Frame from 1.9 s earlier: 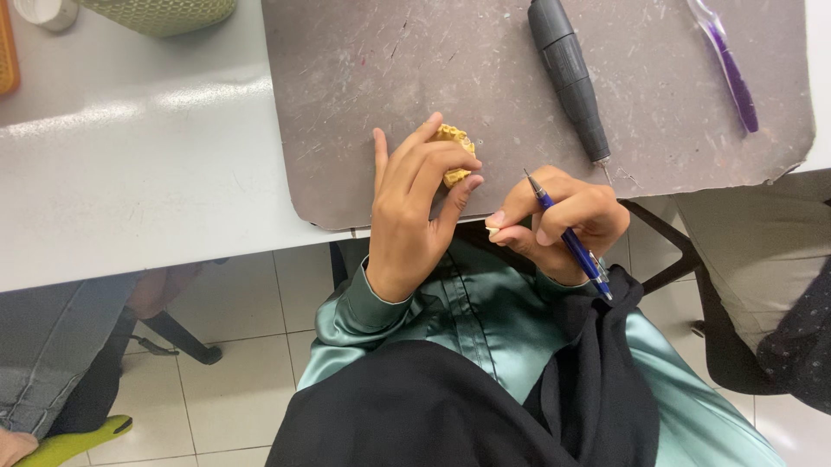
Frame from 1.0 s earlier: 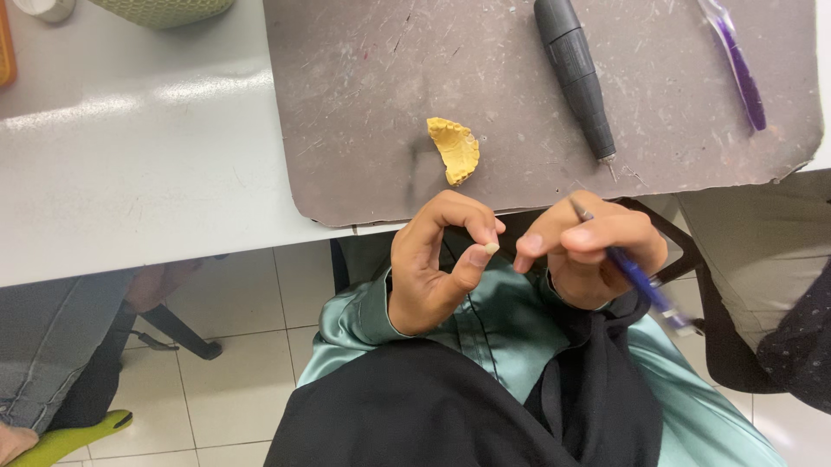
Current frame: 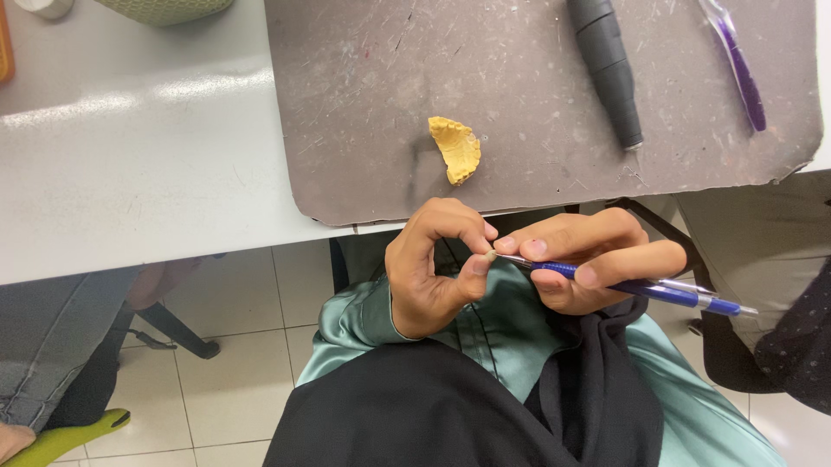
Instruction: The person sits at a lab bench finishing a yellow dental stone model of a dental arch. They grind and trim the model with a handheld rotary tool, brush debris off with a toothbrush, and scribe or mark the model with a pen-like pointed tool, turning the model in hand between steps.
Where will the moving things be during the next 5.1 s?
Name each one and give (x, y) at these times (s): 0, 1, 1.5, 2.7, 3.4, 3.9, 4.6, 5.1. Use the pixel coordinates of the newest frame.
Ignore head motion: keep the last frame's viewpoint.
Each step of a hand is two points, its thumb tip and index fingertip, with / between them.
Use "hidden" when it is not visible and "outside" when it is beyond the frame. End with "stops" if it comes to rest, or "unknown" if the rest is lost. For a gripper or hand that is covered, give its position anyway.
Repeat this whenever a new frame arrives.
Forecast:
small ivory tooth crown: (491, 256) (472, 256) (484, 261) (486, 247) (489, 235) (476, 226) (475, 236) (483, 249)
blue mechanical pencil: (628, 284) (601, 287) (614, 290) (663, 280) (747, 111) (574, 113) (637, 237) (635, 272)
dark gray rotary handpiece: (606, 67) (606, 67) (606, 67) (606, 67) (711, 21) (567, 32) (522, 48) (522, 48)
left hand: (492, 250)/(475, 238) (477, 253)/(467, 238) (486, 257)/(471, 242) (484, 241)/(471, 229) (484, 233)/(474, 222) (472, 222)/(461, 213) (473, 230)/(460, 221) (480, 247)/(466, 232)
right hand: (542, 273)/(599, 255) (533, 285)/(575, 263) (550, 289)/(589, 266) (647, 277)/(599, 241) (709, 82)/(751, 82) (525, 94)/(571, 91) (614, 230)/(606, 196) (538, 275)/(584, 256)

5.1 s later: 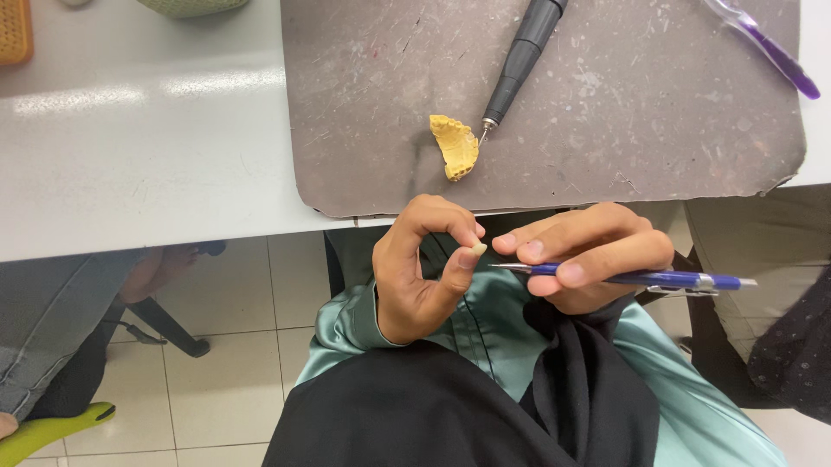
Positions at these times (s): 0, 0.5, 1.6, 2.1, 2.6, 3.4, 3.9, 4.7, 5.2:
small ivory tooth crown: (479, 249) (485, 256) (483, 257) (483, 257) (483, 258) (496, 241) (481, 248) (436, 200) (434, 204)
blue mechanical pencil: (626, 276) (627, 277) (621, 274) (621, 277) (623, 280) (610, 280) (619, 274) (717, 86) (624, 44)
left hand: (476, 247)/(464, 231) (483, 251)/(472, 238) (478, 252)/(471, 239) (476, 251)/(470, 239) (477, 251)/(470, 242) (487, 236)/(481, 224) (477, 243)/(469, 233) (435, 202)/(425, 189) (434, 209)/(417, 201)
right hand: (532, 277)/(577, 260) (543, 274)/(590, 254) (531, 266)/(583, 251) (529, 264)/(583, 250) (531, 271)/(585, 254) (545, 247)/(590, 228) (535, 253)/(580, 233) (625, 122)/(661, 72) (591, 87)/(632, 28)

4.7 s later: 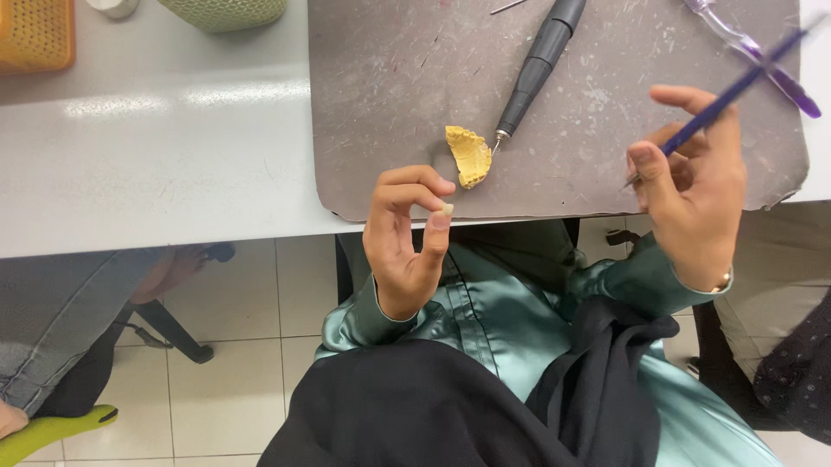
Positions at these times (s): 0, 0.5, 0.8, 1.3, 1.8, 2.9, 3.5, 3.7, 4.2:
small ivory tooth crown: (447, 209) (444, 213) (446, 217) (448, 206) (462, 195) stops
blue mechanical pencil: (721, 104) (632, 63) stops
dark gray rotary handpiece: (539, 65) (539, 65) (539, 67) (584, 51) (579, 132) (583, 228) (592, 240) (586, 241) (569, 261)
left hand: (446, 211)/(436, 198) (445, 218)/(428, 209) (445, 219)/(430, 208) (449, 209)/(431, 203) (464, 202)/(447, 195) (449, 202)/(436, 188) (460, 201)/(414, 175) (463, 201)/(416, 185) (467, 207)/(419, 212)
right hand: (631, 138)/(666, 92) (598, 105)/(638, 50) (496, 110)/(504, 87) (597, 100)/(609, 72) (560, 201)/(535, 126) (507, 236)/(518, 214) (510, 223)/(529, 207) (502, 226)/(524, 207) (487, 224)/(505, 217)

